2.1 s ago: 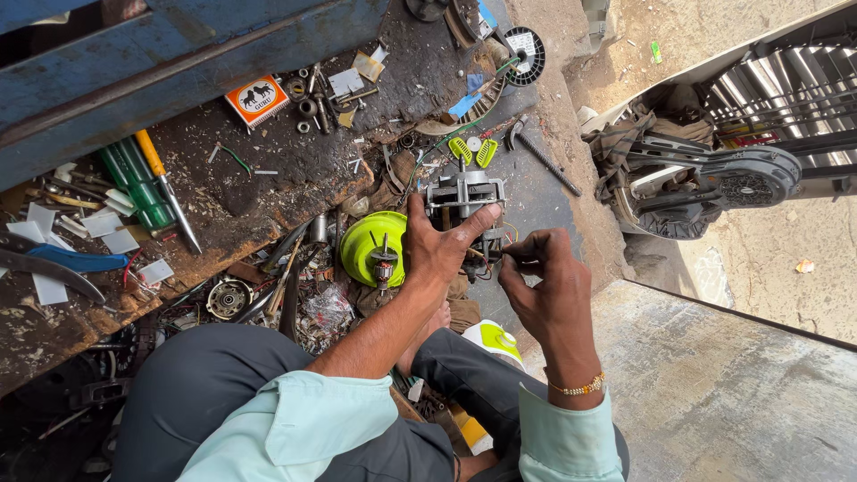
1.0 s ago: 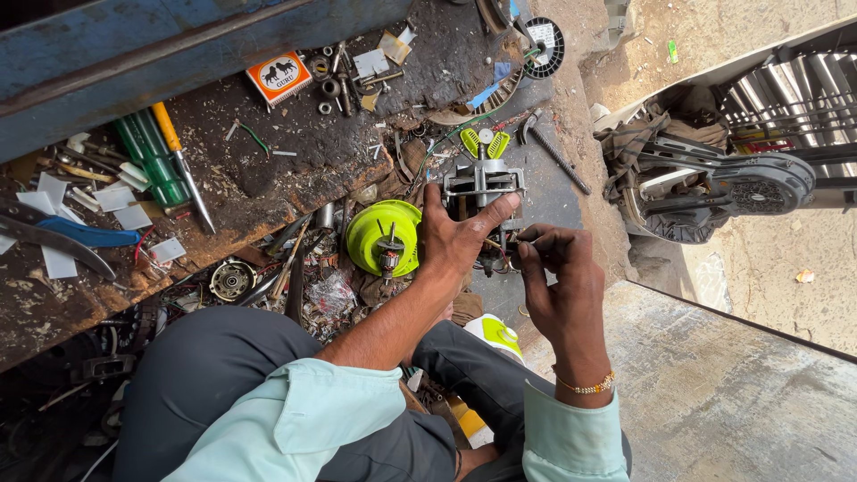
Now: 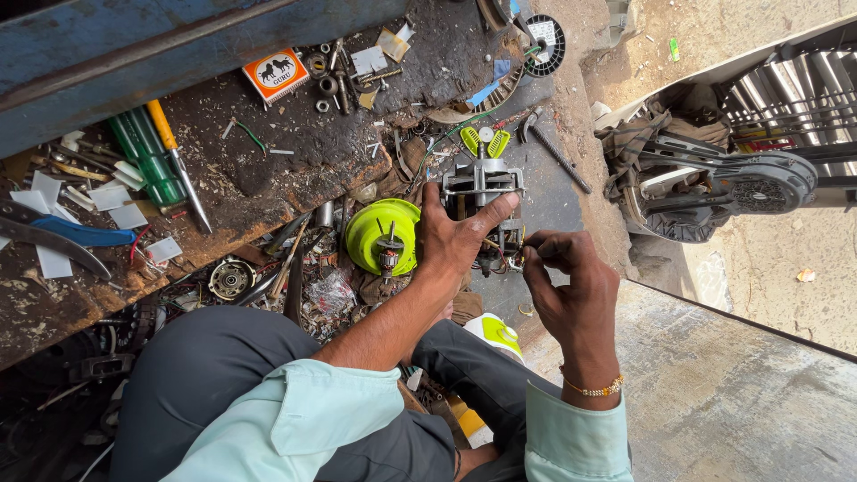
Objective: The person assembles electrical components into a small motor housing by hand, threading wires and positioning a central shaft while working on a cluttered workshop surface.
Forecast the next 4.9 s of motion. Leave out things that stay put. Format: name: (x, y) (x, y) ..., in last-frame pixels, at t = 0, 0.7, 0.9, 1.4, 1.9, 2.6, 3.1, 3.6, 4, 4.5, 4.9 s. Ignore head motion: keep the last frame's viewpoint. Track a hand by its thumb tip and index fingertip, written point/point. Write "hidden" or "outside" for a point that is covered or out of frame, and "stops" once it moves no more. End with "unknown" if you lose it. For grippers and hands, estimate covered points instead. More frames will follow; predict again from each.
right hand: (525, 250)/(547, 252) (538, 255)/(561, 215) (524, 261)/(534, 233) (520, 254)/(525, 240) (517, 257)/(524, 245) (523, 258)/(526, 235) (516, 255)/(524, 232) (518, 255)/(533, 233) (520, 255)/(534, 231) (532, 255)/(538, 237) (546, 257)/(551, 238)

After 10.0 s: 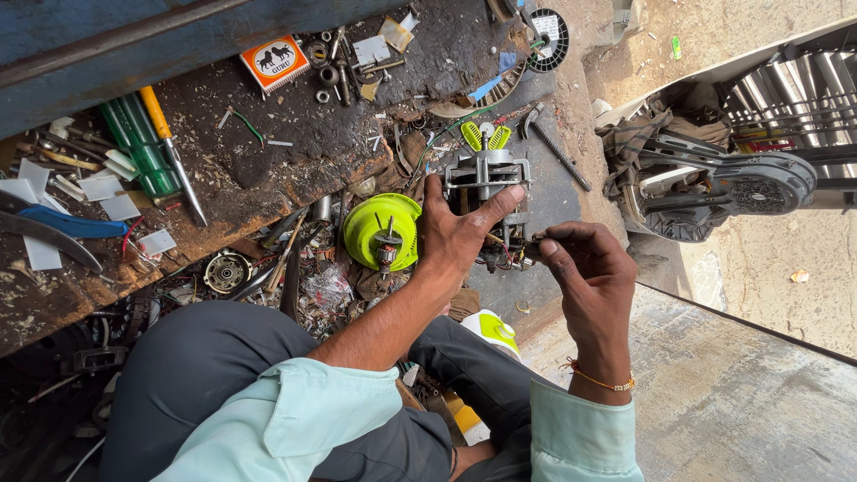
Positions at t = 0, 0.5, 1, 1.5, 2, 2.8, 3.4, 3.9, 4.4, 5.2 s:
small motor in metal housing: (489, 199) (488, 199) (488, 200) (489, 201) (503, 206) (369, 135) (314, 151) (290, 134) (263, 135) (280, 138)
left hand: (515, 198)/(471, 176) (515, 197)/(472, 177) (516, 200)/(471, 174) (516, 199)/(472, 173) (526, 205)/(487, 182) (348, 131)/(342, 125) (291, 135)/(300, 155) (249, 128)/(206, 116) (196, 229)/(207, 209) (223, 250)/(224, 233)
right hand: (546, 246)/(550, 233) (545, 246)/(545, 228) (544, 250)/(546, 230) (548, 247)/(546, 231) (564, 245)/(566, 214) (422, 193)/(428, 148) (361, 212)/(368, 161) (323, 214)/(336, 160) (289, 228)/(292, 161) (257, 257)/(258, 219)

